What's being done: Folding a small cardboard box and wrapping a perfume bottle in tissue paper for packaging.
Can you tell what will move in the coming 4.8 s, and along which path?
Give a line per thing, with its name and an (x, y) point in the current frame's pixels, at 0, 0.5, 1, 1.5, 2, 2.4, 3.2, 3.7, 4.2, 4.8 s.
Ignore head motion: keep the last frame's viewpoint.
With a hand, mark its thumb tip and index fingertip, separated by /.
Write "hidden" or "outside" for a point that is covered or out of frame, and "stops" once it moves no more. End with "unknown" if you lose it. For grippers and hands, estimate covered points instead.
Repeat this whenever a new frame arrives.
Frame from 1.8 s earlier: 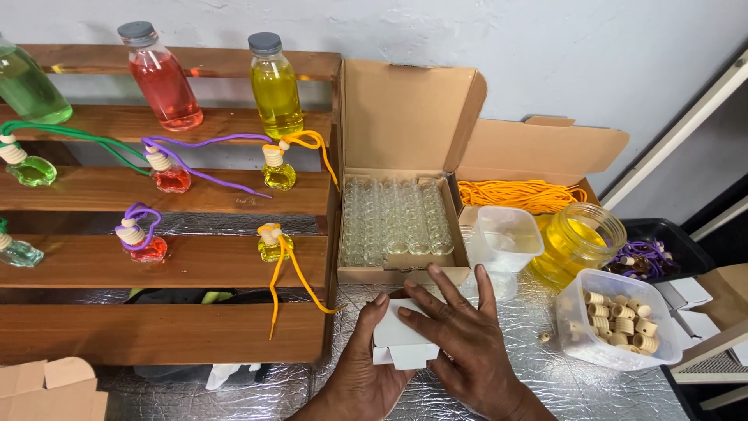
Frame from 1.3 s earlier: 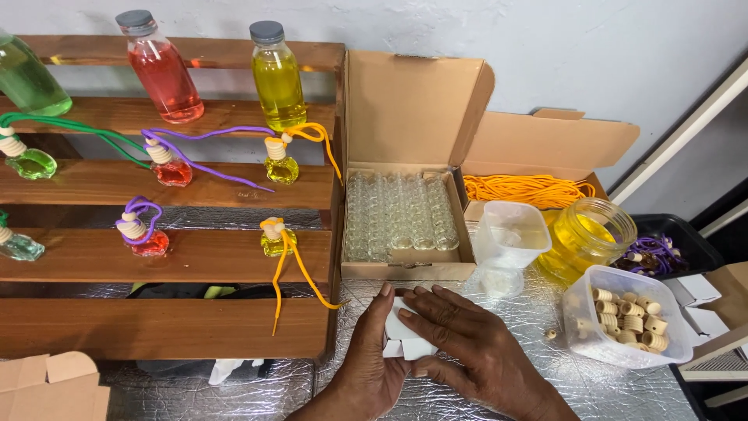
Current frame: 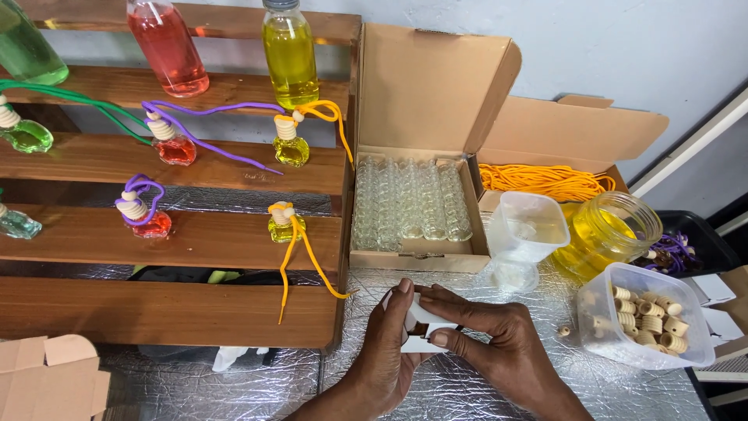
small white cardboard box: (422, 326) (417, 324) (411, 324) (424, 315) (429, 329) (428, 332) (428, 327) (432, 318) (470, 305) (458, 307)
left hand: (405, 282)/(428, 292) (398, 278)/(432, 290) (389, 271)/(418, 301) (420, 281)/(430, 290) (428, 311)/(427, 302) (435, 314)/(429, 304) (433, 304)/(429, 300) (423, 296)/(428, 295) (448, 333)/(469, 300) (438, 325)/(438, 287)
right hand: (434, 339)/(422, 300) (429, 340)/(417, 301) (412, 367)/(410, 310) (433, 362)/(430, 303) (439, 290)/(433, 291) (452, 299)/(441, 271) (448, 286)/(430, 295) (443, 297)/(428, 302) (482, 276)/(457, 280) (463, 334)/(471, 274)

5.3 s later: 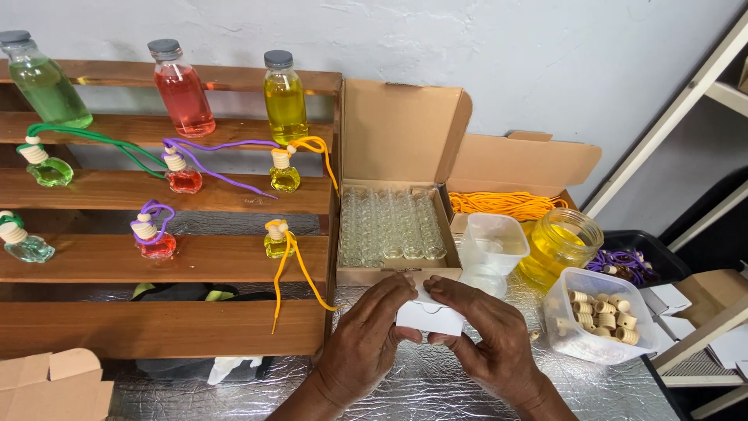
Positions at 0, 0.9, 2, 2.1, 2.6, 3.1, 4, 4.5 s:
small white cardboard box: (429, 311) (417, 301) (419, 311) (421, 313) (418, 324) (417, 325) (595, 325) outside
left hand: (417, 323)/(414, 292) (389, 283)/(412, 280) (409, 295)/(409, 283) (410, 297)/(411, 292) (405, 297)/(413, 305) (405, 303)/(413, 306) (424, 330)/(428, 310) (442, 340)/(440, 326)
right hand: (437, 332)/(434, 294) (419, 366)/(413, 295) (439, 311)/(429, 285) (435, 302)/(419, 297) (425, 310)/(419, 276) (421, 309)/(406, 301) (630, 316)/(611, 286) outside

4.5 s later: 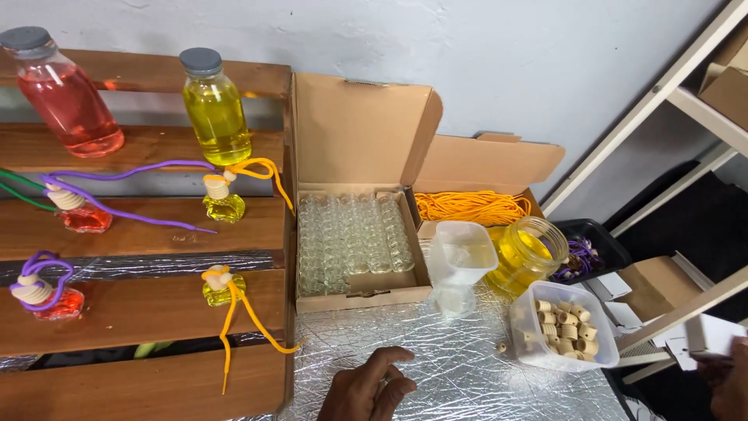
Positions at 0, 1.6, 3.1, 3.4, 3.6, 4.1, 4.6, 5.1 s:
right hand: (716, 326)/(706, 332) (592, 307)/(604, 292) (640, 309)/(646, 272) (627, 317)/(636, 309) (657, 325)/(662, 320) (594, 372)/(580, 354) (412, 266)/(414, 268) (407, 266)/(412, 259)

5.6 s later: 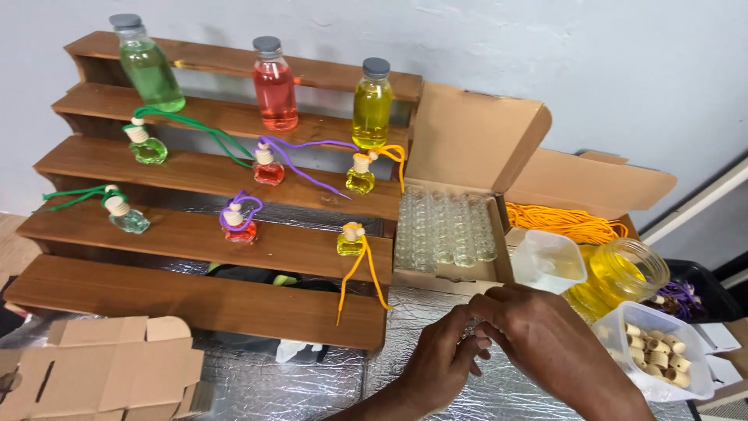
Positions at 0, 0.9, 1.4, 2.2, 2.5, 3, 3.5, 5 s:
small clear glass perfume bottle: (472, 332) (467, 333) (465, 324) (462, 311) (461, 321) (451, 310) (455, 316) (446, 320)
white tissue paper: (294, 350) (409, 344) (477, 341) (450, 347) (484, 325) (469, 312) (474, 307) (468, 315)
left hand: (484, 336)/(488, 321) (483, 343)/(486, 328) (463, 324)/(468, 322) (459, 307)/(468, 303) (464, 318)/(473, 304) (456, 310)/(466, 300) (457, 311)/(468, 307) (443, 303)/(458, 305)
right hand: (484, 330)/(481, 329) (293, 382)/(301, 381) (500, 316)/(504, 312) (457, 347)/(452, 320) (495, 320)/(493, 307) (476, 326)/(474, 311) (477, 320)/(474, 311) (470, 326)/(472, 316)

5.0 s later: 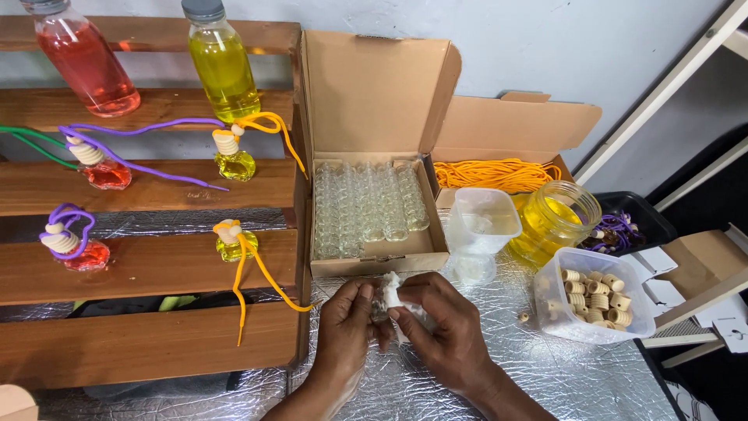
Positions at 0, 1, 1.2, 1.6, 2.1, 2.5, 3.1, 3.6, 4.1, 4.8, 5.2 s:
small clear glass perfume bottle: (380, 305) (384, 299) (390, 300) (384, 289) (391, 291) (387, 293) (408, 285) (403, 293) (398, 300) (398, 304) (397, 296)
white tissue paper: (394, 299) (393, 299) (408, 285) (387, 303) (410, 291) (387, 274) (374, 275) (389, 298) (366, 297) (381, 294) (370, 296)
left hand: (372, 289)/(389, 287) (377, 293)/(402, 286) (374, 288)/(403, 279) (373, 286)/(401, 297) (377, 296)/(395, 273) (396, 303)/(393, 276) (380, 293)/(359, 256) (392, 304)/(368, 280) (360, 284)/(377, 278) (387, 303)/(403, 293) (363, 286)/(381, 291)
right hand: (393, 313)/(395, 301) (396, 316)/(393, 307) (413, 302)/(408, 292) (393, 325)/(387, 312) (413, 293)/(420, 288) (397, 317)/(397, 282) (414, 295)/(409, 274) (398, 312)/(393, 292) (396, 304)/(395, 296) (402, 309)/(392, 295) (404, 304)/(401, 296)

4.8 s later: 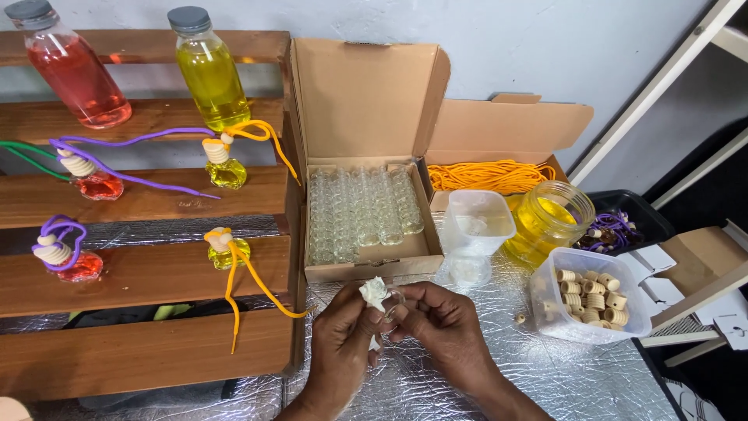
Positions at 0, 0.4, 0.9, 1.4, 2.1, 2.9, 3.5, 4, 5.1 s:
small clear glass perfume bottle: (392, 306) (391, 298) (401, 284) (414, 278) (382, 294) (393, 303) (375, 291) (376, 288) (380, 299)
white tissue paper: (374, 297) (365, 299) (372, 294) (401, 307) (383, 319) (421, 293) (396, 287) (440, 282) (398, 304)
left hand: (380, 306)/(397, 295) (357, 290)/(376, 294) (380, 303)/(383, 304) (387, 320)/(396, 302) (381, 304)/(378, 295) (386, 310)/(395, 289) (372, 291)/(391, 272) (363, 290)/(374, 275) (367, 293)/(386, 295)
right hand: (396, 311)/(385, 297) (398, 307)/(395, 299) (405, 299)/(402, 276) (421, 295)/(417, 269) (377, 341)/(381, 299) (418, 303)/(413, 287) (386, 328)/(384, 319) (434, 299)/(424, 278) (404, 324)/(391, 311)

